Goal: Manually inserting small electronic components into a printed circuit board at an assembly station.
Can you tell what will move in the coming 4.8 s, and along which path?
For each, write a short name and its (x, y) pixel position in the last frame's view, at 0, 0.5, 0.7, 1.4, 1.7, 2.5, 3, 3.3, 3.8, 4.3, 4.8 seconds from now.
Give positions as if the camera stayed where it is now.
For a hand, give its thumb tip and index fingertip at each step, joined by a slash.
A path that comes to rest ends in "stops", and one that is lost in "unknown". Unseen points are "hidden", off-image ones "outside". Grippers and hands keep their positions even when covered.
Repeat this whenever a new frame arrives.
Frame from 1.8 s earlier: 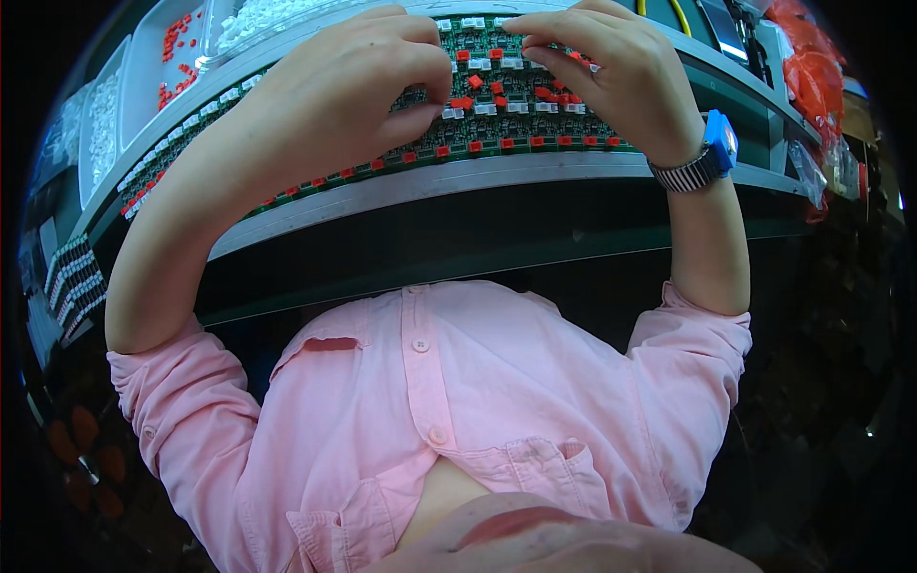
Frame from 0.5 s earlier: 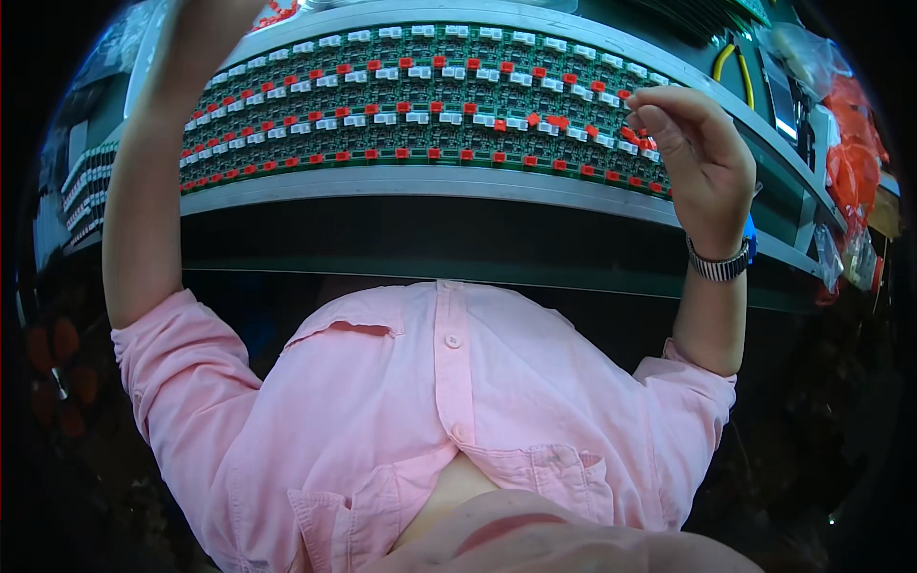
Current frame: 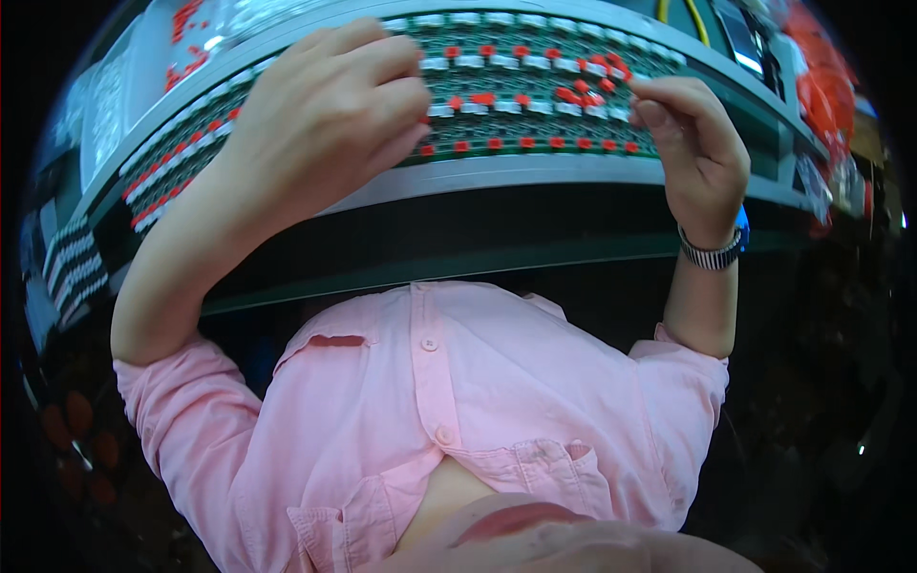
small red connector: (632, 86) (644, 161) (641, 164) hidden hidden hidden (644, 157) stops
left hand: (376, 116)/(380, 110) (381, 140)/(386, 138) (376, 181)/(390, 175) (373, 274)/(391, 265) (433, 256)/(462, 252) (450, 102)/(487, 85) (485, 56)/(491, 44) (504, 87)/(523, 75) (500, 106)/(521, 97) (553, 78)/(561, 69) (545, 50)/(564, 42)
right hand: (636, 109)/(624, 80) (640, 170)/(643, 143) (639, 170)/(640, 143) (680, 170)/(681, 151) (671, 170)/(673, 152) (574, 84)/(564, 75) (626, 83)/(626, 58) (644, 85)/(640, 56) (646, 82)/(640, 58) (643, 64)/(642, 50) (606, 68)/(606, 57)

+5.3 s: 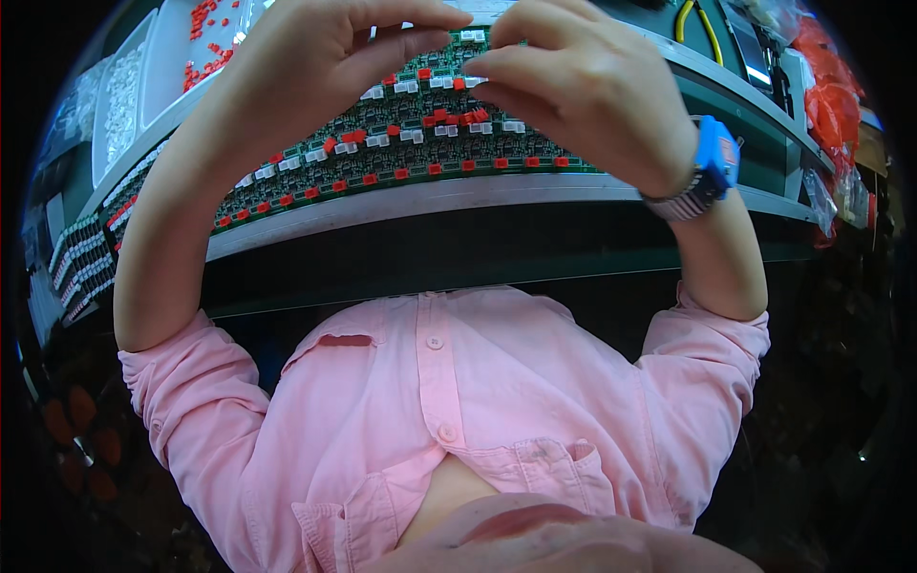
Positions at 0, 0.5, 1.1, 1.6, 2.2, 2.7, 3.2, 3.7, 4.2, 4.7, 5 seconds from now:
left hand: (431, 55)/(453, 28) (431, 70)/(450, 51) (447, 75)/(458, 68) (479, 60)/(493, 49) (465, 57)/(487, 38) (525, 63)/(546, 58) (568, 72)/(568, 72) (575, 74)/(572, 73) (487, 100)/(492, 93) (460, 104)/(470, 88) (435, 99)/(460, 86)
right hand: (499, 86)/(504, 82) (509, 76)/(505, 61) (579, 54)/(568, 27) (562, 72)/(550, 54) (522, 83)/(520, 73) (609, 64)/(604, 49) (627, 81)/(626, 59) (628, 89)/(623, 67) (575, 90)/(564, 67) (548, 134)/(533, 112) (537, 127)/(519, 110)

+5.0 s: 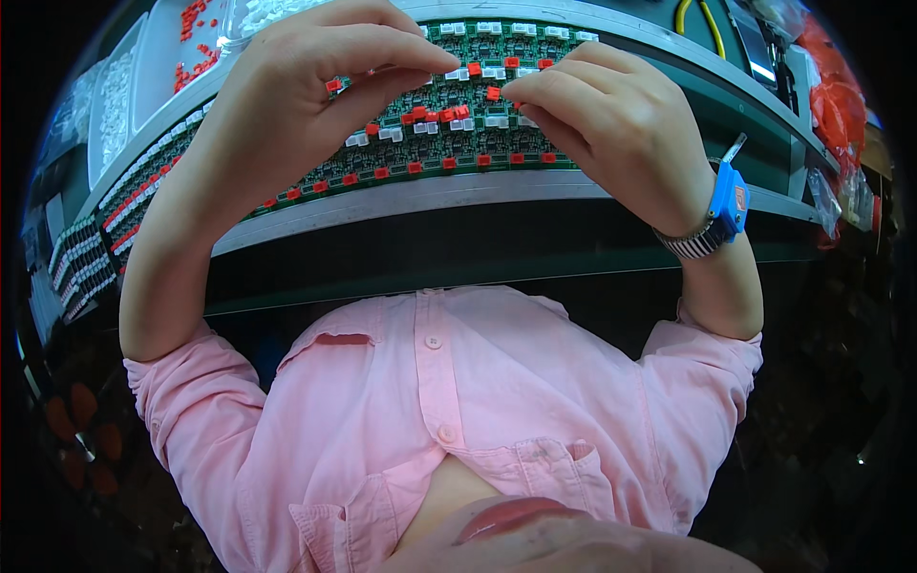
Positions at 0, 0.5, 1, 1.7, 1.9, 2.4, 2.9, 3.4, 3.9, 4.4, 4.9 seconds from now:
small red connector: (493, 93) (493, 93) (493, 93) (493, 93) (493, 93) (493, 93) (493, 93) (545, 102) (544, 97) stops
small red connector: hidden hidden hidden hidden hidden hidden hidden hidden (468, 108) (576, 47) (574, 40)
left hand: (416, 86)/(440, 71) (409, 81)/(441, 57) (411, 85)/(439, 61) (483, 74)/(509, 53) (479, 75)/(505, 58) (471, 71)/(486, 54) (460, 63)/(471, 53) (480, 83)/(493, 75) (451, 83)/(479, 64) (465, 84)/(485, 78) (458, 81)/(466, 73)
right hand: (528, 112)/(507, 94) (521, 114)/(510, 98) (518, 95)/(504, 83) (487, 85)/(498, 76) (493, 84)/(502, 80) (509, 50)/(513, 53) (577, 63)/(569, 49) (550, 108)/(536, 85) (499, 100)/(496, 93) (573, 73)/(568, 53) (595, 75)/(582, 39)

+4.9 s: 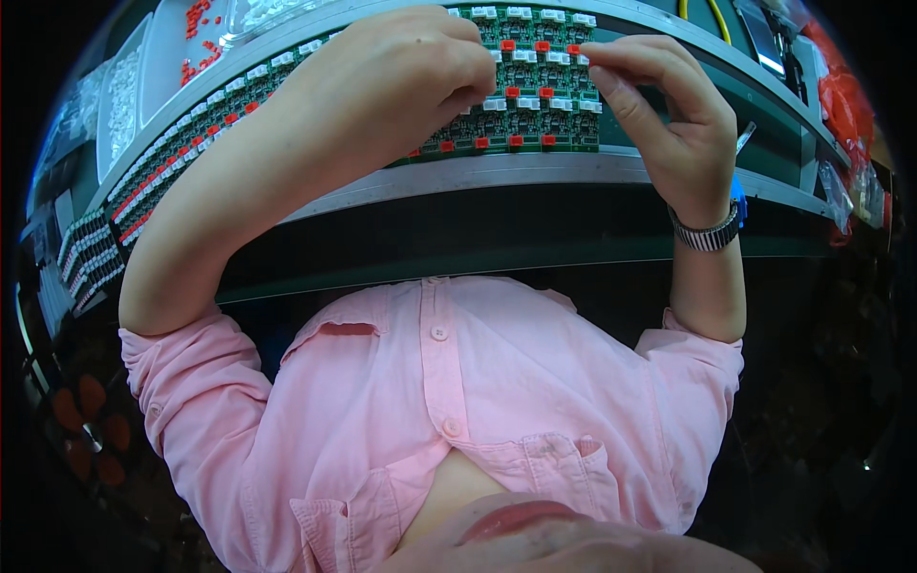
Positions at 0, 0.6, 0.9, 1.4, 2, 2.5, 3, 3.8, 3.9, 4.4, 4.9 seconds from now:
small red connector: (573, 49) (595, 50) (595, 50) (595, 50) (595, 50) (595, 50) (595, 50) (595, 50) (595, 50) hidden hidden
small red connector: hidden (574, 92) hidden hidden hidden (598, 96) (598, 96) (598, 96) (598, 96) hidden hidden
small red connector: hidden hidden hidden hidden hidden (631, 108) (635, 126) (592, 144) (597, 145) hidden hidden
left hand: (458, 88)/(466, 80) (436, 101)/(433, 88) (414, 107)/(434, 97) (398, 94)/(417, 83) (422, 92)/(439, 79) (465, 85)/(466, 80) (413, 93)/(418, 84) (437, 98)/(438, 89) (435, 92)/(440, 82) (301, 122)/(306, 108) (314, 122)/(310, 126)
right hand: (593, 85)/(582, 48) (581, 106)/(570, 79) (571, 120)/(563, 108) (474, 108)/(469, 98) (488, 110)/(480, 88) (631, 122)/(628, 94) (631, 146)/(627, 114) (607, 158)/(591, 136) (607, 158)/(589, 141) (432, 89)/(411, 85) (456, 87)/(450, 73)

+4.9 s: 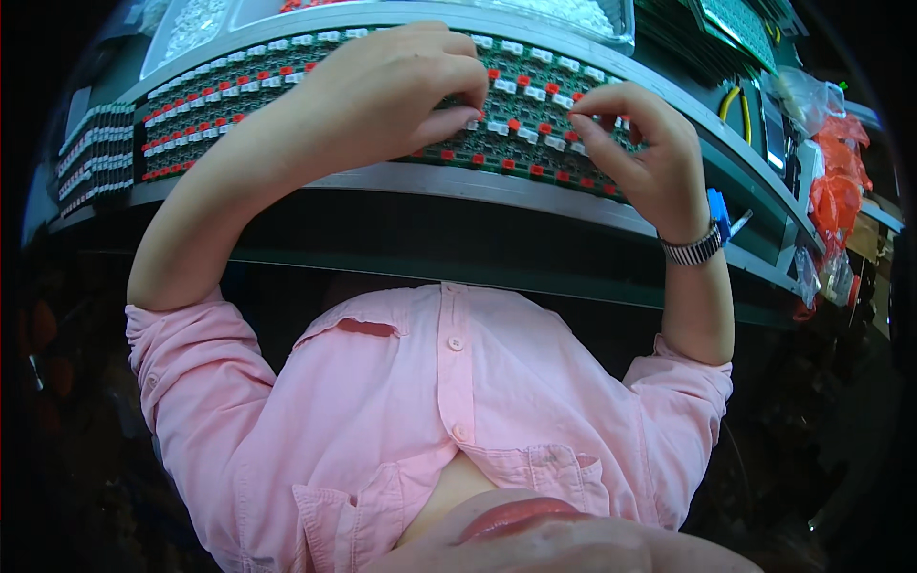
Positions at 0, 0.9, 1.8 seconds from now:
left hand: (465, 105)/(460, 107) (490, 94)/(482, 85) (460, 66)/(472, 55)
right hand: (574, 129)/(575, 116) (593, 110)/(584, 90) (540, 119)/(523, 94)

